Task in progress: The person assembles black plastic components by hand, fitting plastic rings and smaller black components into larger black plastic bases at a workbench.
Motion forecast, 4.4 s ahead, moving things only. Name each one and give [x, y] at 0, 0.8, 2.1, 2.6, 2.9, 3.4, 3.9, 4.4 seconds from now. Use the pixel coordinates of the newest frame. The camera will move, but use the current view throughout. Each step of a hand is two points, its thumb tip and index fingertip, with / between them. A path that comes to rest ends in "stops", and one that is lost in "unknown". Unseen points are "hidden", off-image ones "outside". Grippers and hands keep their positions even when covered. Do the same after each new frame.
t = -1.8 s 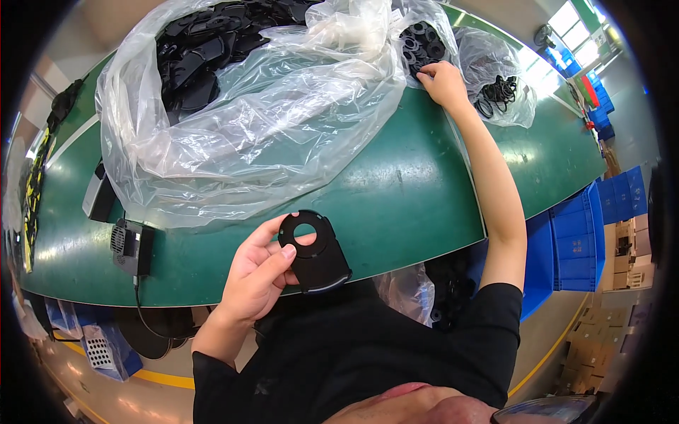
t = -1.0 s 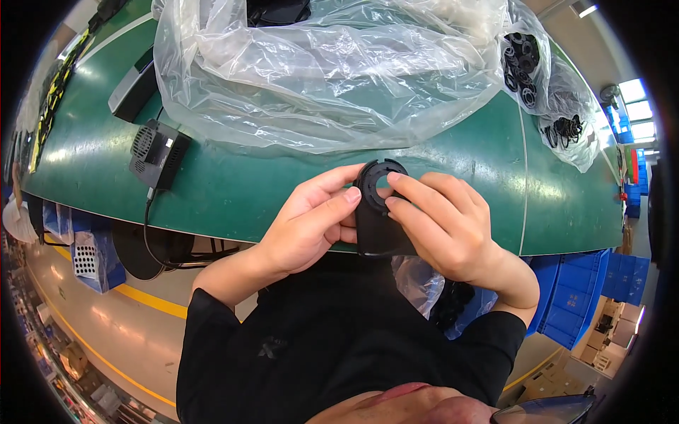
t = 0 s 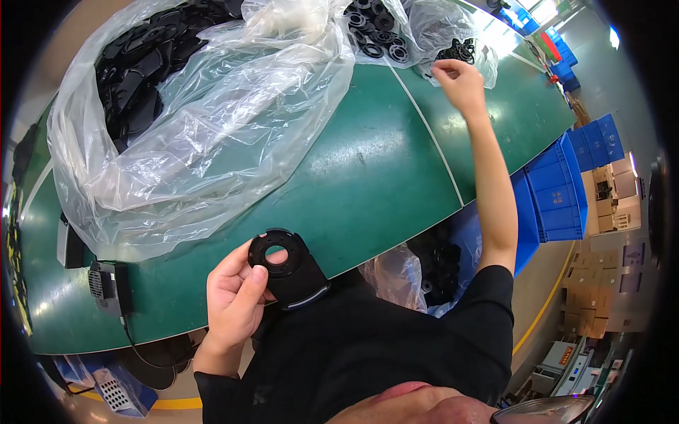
black plastic base with round hole: [290, 269] [288, 271] [285, 261] [285, 255] [286, 244] [284, 247] [287, 265] [295, 271]
black plastic ring insert: [277, 254] [276, 254] [273, 245] [273, 238] [275, 228] [275, 231] [283, 248] [293, 253]
thin black split ring: hidden [461, 61] [357, 166] [347, 172] [311, 214] [270, 233] [281, 245] [288, 246]
left hand: [259, 268]/[263, 234] [258, 270]/[261, 234] [249, 263]/[259, 229] [248, 255]/[264, 222] [257, 245]/[274, 214] [261, 252]/[271, 218] [268, 261]/[283, 236] [276, 263]/[279, 242]
right hand: [433, 68]/[436, 63] [456, 59]/[462, 58] [368, 149]/[377, 155] [351, 186]/[346, 150] [319, 231]/[313, 179] [288, 249]/[271, 211] [290, 265]/[271, 220] [292, 240]/[278, 230]

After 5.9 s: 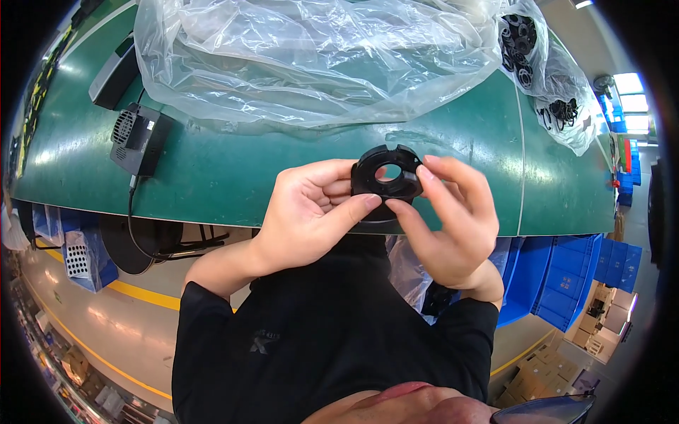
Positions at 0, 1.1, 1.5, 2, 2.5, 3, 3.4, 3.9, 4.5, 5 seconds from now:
black plastic base with round hole: [385, 189] [385, 196] [385, 199] [382, 215] [380, 221] [380, 223] [393, 204] [393, 208] [389, 212] [389, 233]
black plastic ring insert: [388, 173] [387, 184] [388, 183] [380, 195] [384, 193] [387, 192] [390, 191] [392, 190] [392, 193] [390, 217]
thin black split ring: [388, 172] [387, 181] [388, 181] [381, 192] [380, 200] [381, 200] [390, 189] [392, 188] [392, 191] [391, 214]
left hand: [372, 200]/[379, 165] [370, 206]/[383, 174] [362, 208]/[380, 174] [375, 210]/[382, 181] [373, 205]/[378, 185] [373, 207]/[381, 187] [378, 197]/[389, 169] [373, 200]/[384, 175] [370, 205]/[381, 177] [372, 203]/[383, 207]
right hand: [406, 198]/[419, 171] [395, 207]/[420, 175] [410, 196]/[420, 161] [402, 197]/[409, 189] [391, 206]/[394, 188] [391, 202]/[392, 192] [415, 179]/[412, 172] [413, 186]/[415, 166] [390, 210]/[389, 172] [410, 189]/[400, 175]

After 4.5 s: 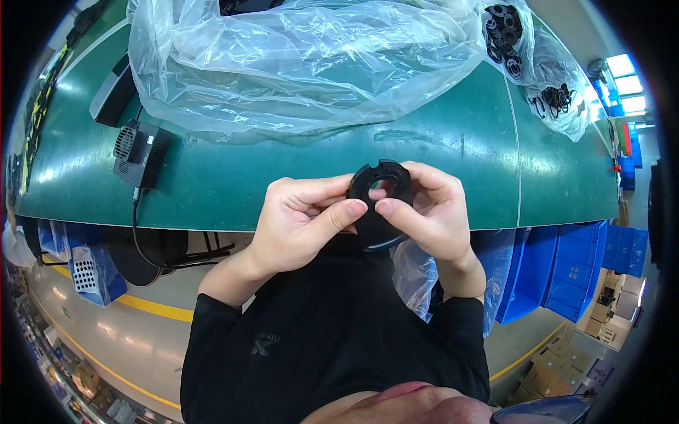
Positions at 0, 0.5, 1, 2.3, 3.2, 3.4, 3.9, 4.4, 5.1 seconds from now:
black plastic base with round hole: [380, 209] [381, 229] [394, 225] hidden hidden hidden hidden hidden hidden
black plastic ring insert: [381, 190] [381, 213] [394, 212] hidden hidden hidden hidden hidden hidden
thin black split ring: [381, 188] [381, 210] [395, 210] hidden hidden hidden hidden hidden hidden
black plastic base with round hole: hidden hidden hidden hidden outside outside [329, 159] [334, 172] [359, 170]
left hand: [359, 203]/[370, 176] [362, 201]/[374, 205] [366, 205]/[384, 189] [360, 222]/[375, 197] [361, 230]/[373, 210] [359, 228]/[374, 206] [281, 162]/[304, 149] [315, 161]/[317, 136] [327, 154]/[342, 132]
right hand: [381, 207]/[377, 170] [398, 184]/[388, 172] [418, 216]/[418, 190] [507, 282]/[504, 265] outside outside [367, 178]/[356, 142] [482, 41]/[484, 34] [483, 79]/[464, 81]

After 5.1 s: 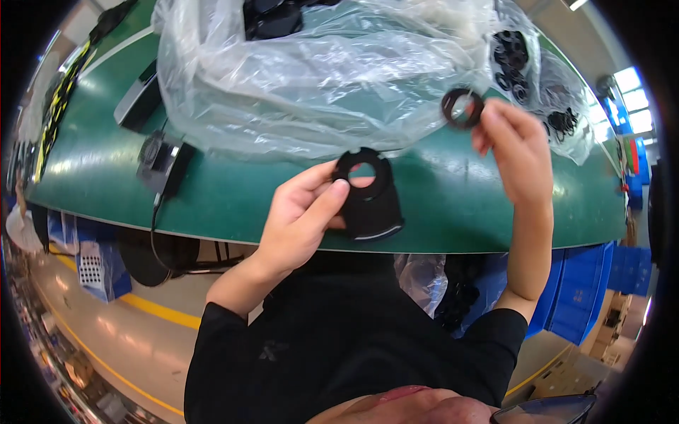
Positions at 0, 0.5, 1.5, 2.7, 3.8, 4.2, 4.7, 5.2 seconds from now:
black plastic base with round hole: [368, 195] [366, 204] [358, 208] [366, 205] [372, 203] [377, 202] [373, 200] [384, 221]
black plastic ring insert: [463, 108] [364, 186] [350, 185] [361, 183] [370, 183] [376, 182] [374, 183] [375, 195]
thin black split ring: hidden hidden [536, 127] [441, 204] [437, 191] [377, 184] [372, 183] [374, 192]
left hand: [340, 180]/[354, 159] [352, 199]/[359, 165] [334, 195]/[347, 175] [338, 190]/[357, 170] [347, 186]/[358, 162] [350, 187]/[367, 162] [356, 194]/[369, 164] [373, 211]/[383, 187]
right hand: [486, 111]/[469, 113] [391, 174]/[392, 156] [534, 126]/[539, 128] [445, 225]/[446, 190] [435, 209]/[449, 166] [384, 212]/[399, 162] [378, 208]/[385, 163] [385, 193]/[381, 176]

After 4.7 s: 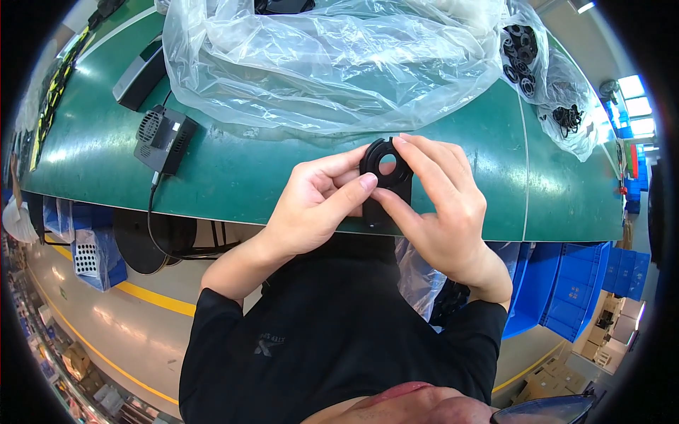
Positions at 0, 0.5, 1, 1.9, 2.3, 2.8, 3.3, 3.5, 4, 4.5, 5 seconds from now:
black plastic base with round hole: [386, 182] [396, 204] [379, 203] [385, 205] [387, 188] [389, 187] [388, 194] [386, 191] [386, 207] [383, 215] [379, 226]
black plastic ring insert: [387, 164] [388, 176] [389, 188] [394, 192] [391, 169] [391, 174] [392, 185] [389, 182] [387, 193] hidden hidden
thin black split ring: [386, 163] [387, 173] [388, 183] [393, 187] [391, 168] [391, 172] [392, 183] [389, 180] [387, 190] [386, 192] [380, 196]
left hand: [369, 174]/[382, 145] [385, 193]/[395, 170] [364, 180]/[376, 170] [373, 184]/[381, 173] [375, 184]/[380, 155] [376, 199]/[384, 164] [377, 210]/[386, 179] [373, 203]/[383, 174] [374, 201]/[383, 162] [383, 201]/[389, 179] [376, 201]/[377, 186]
right hand: [390, 191]/[402, 143] [399, 175]/[395, 157] [388, 169]/[383, 160] [394, 176]/[385, 161] [401, 200]/[418, 148] [411, 202]/[421, 175] [402, 207]/[414, 193] [402, 199]/[430, 150] [417, 193]/[421, 175] [405, 203]/[412, 195] [391, 203]/[391, 191]

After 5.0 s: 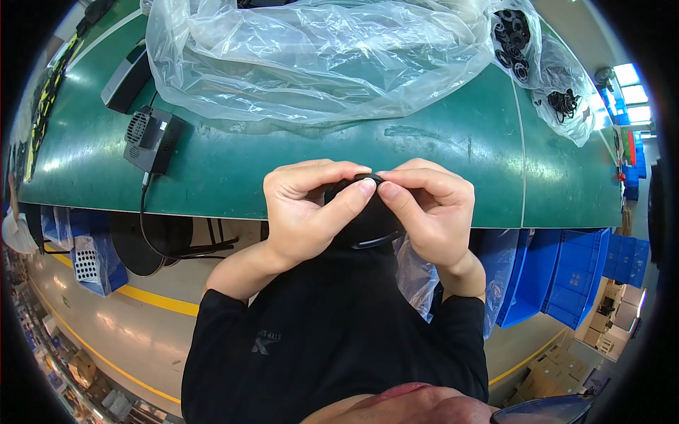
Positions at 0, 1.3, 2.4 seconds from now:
black plastic base with round hole: [370, 213] [388, 205] [410, 267]
black plastic ring insert: hidden [389, 186] [410, 257]
thin black split ring: [370, 182] [389, 184] [411, 255]
left hand: [366, 187]/[366, 172] [369, 205]/[379, 181] [401, 255]/[411, 248]
right hand: [382, 189]/[381, 177] [404, 191]/[415, 144] [423, 261]/[420, 244]

